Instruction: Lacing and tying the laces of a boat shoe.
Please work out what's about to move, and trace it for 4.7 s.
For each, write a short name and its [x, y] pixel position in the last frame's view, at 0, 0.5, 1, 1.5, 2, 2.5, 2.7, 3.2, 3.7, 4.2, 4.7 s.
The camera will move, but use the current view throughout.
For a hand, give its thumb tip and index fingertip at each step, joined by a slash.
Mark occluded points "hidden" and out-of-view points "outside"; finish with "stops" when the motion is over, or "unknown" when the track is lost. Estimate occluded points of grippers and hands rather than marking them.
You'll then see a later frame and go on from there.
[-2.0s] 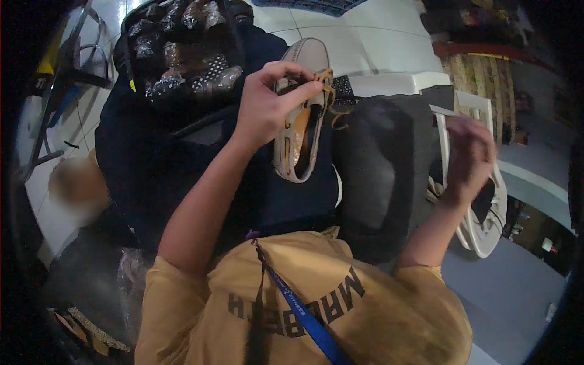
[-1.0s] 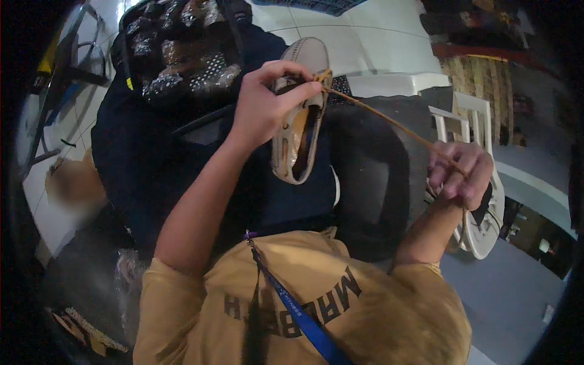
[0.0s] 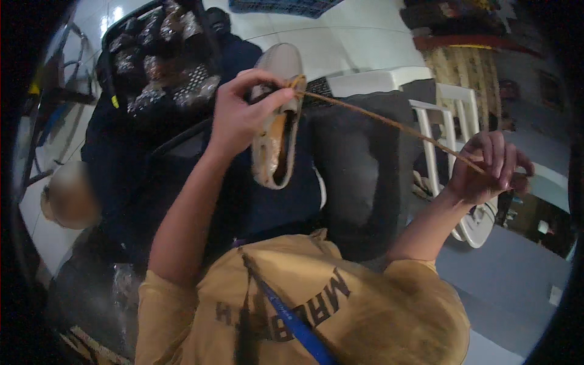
tan leather shoelace: [383, 120] [308, 87] [307, 86] [308, 88] [304, 86] [304, 87] [296, 83] [241, 62] [289, 87] [306, 90] [303, 89]
left hand: [292, 95]/[286, 88] [299, 100]/[293, 88] [301, 103]/[296, 88] [294, 98]/[295, 89] [295, 98]/[296, 85] [287, 83]/[271, 54] [255, 67]/[243, 46] [127, 45]/[150, 33] [243, 58]/[242, 42] [290, 88]/[295, 74] [291, 89]/[295, 74]
right hand: [526, 199]/[530, 184] [315, 99]/[315, 94] [312, 89]/[314, 83] [315, 91]/[315, 83] [311, 91]/[311, 79] [304, 95]/[305, 77] [304, 94]/[304, 76] [306, 95]/[305, 75] [311, 95]/[308, 73] [322, 91]/[324, 77] [312, 98]/[312, 75]

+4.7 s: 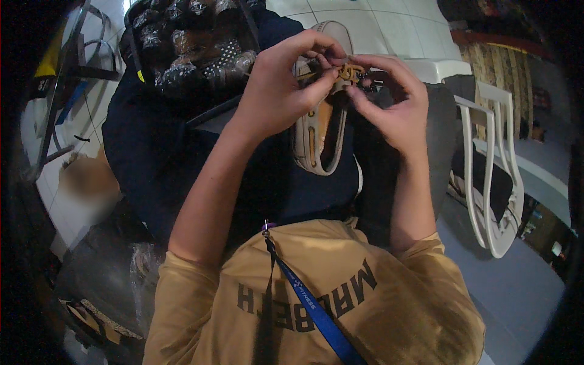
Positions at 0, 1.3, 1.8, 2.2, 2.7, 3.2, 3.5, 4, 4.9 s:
left hand: [332, 71]/[338, 55] [340, 87]/[343, 71] [340, 83]/[348, 66] [334, 74]/[335, 59] [331, 77]/[334, 61] [337, 82]/[339, 68] [339, 79]/[345, 66] [339, 84]/[344, 65] [333, 85]/[337, 69]
right hand: [355, 82]/[356, 58] [358, 60]/[365, 33] [357, 58]/[367, 36] [346, 80]/[351, 66] [353, 76]/[356, 60] [360, 71]/[360, 57] [368, 66]/[366, 52] [373, 57]/[370, 43] [354, 85]/[358, 78]

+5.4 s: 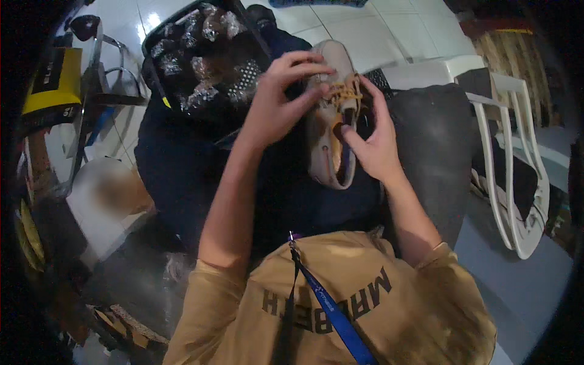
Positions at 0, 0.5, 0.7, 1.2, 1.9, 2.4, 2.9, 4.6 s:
beige boat shoe: [332, 112] [329, 82] [325, 88] [321, 107] [339, 105] [337, 105] [337, 111] [334, 109]
tan leather shoelace: [343, 91] [327, 65] [329, 75] [318, 92] [343, 90] [339, 86] [343, 94] [340, 86]
left hand: [328, 89]/[329, 64] [311, 67]/[307, 43] [309, 75]/[293, 36] [304, 80]/[310, 67] [253, 41]/[243, 35] [320, 86]/[332, 69] [338, 100]/[338, 82] [330, 89]/[313, 85]
right hand: [342, 122]/[363, 76] [347, 74]/[341, 42] [342, 85]/[339, 52] [342, 101]/[326, 59] [360, 100]/[360, 67] [348, 106]/[353, 64] [350, 107]/[370, 70] [340, 91]/[348, 66]

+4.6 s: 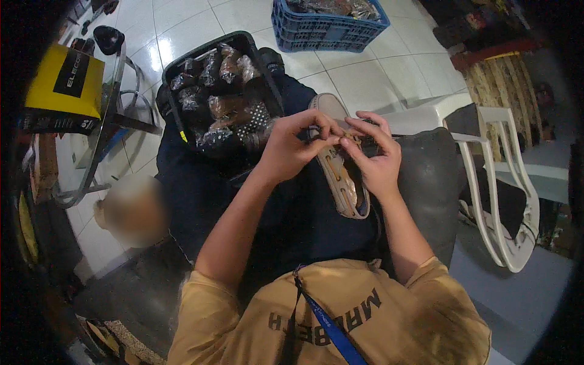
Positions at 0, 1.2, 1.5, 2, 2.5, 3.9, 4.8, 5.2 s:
beige boat shoe: [339, 157] [340, 157] [335, 157] [335, 159] [335, 158] [338, 154] [337, 169] [335, 170]
tan leather shoelace: [345, 138] [347, 134] [345, 137] [345, 134] [348, 133] [345, 133] [345, 150] [339, 151]
left hand: [337, 141]/[323, 137] [345, 144]/[346, 127] [342, 145]/[345, 132] [342, 145]/[344, 135] [342, 145]/[344, 131] [337, 152]/[338, 125] [335, 135]/[337, 123] [347, 120]/[344, 108]
right hand: [344, 141]/[351, 120] [356, 124]/[359, 108] [356, 124]/[360, 109] [349, 112]/[362, 96] [354, 161]/[368, 120] [356, 149]/[364, 117] [356, 156]/[355, 132] [347, 138]/[345, 136]

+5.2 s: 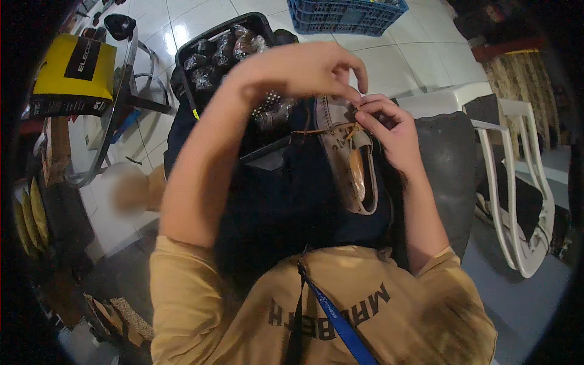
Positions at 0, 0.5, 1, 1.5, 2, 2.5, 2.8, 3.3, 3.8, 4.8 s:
beige boat shoe: [348, 149] [348, 147] [344, 149] [349, 150] [348, 149] [355, 151] [356, 141] stops
tan leather shoelace: [351, 128] [359, 125] [354, 125] [361, 126] [356, 126] [362, 126] [360, 118] [363, 115] stops
left hand: [359, 95]/[357, 84] [327, 32]/[337, 21] [366, 96]/[380, 72] [372, 107]/[391, 74] [357, 101]/[355, 85] [354, 106]/[358, 101] [346, 103]/[350, 99] [351, 102]/[356, 96] [355, 103]/[359, 99] [358, 97]/[362, 91]
right hand: [360, 116]/[358, 113] [362, 116]/[359, 111] [367, 107]/[369, 96] [369, 104]/[373, 88] [364, 110]/[371, 80] [371, 154]/[373, 109] [373, 131]/[370, 98] [371, 108]/[369, 99] [373, 117]/[371, 109] [372, 114]/[369, 106]

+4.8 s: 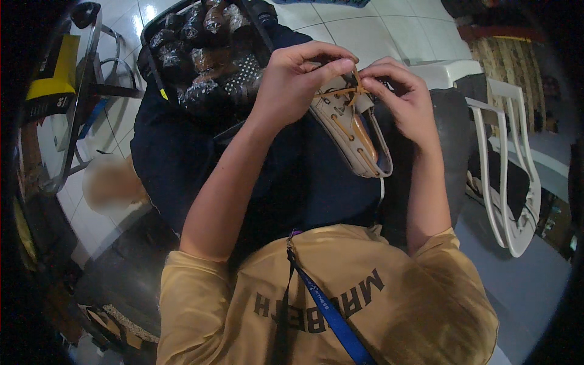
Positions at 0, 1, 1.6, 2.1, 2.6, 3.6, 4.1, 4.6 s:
right hand: [364, 84]/[360, 76] [365, 82]/[365, 74] [361, 81]/[363, 75] [367, 80]/[363, 68] [368, 83]/[366, 72] [269, 253]/[239, 249] [371, 78]/[366, 72] [361, 84]/[359, 79]

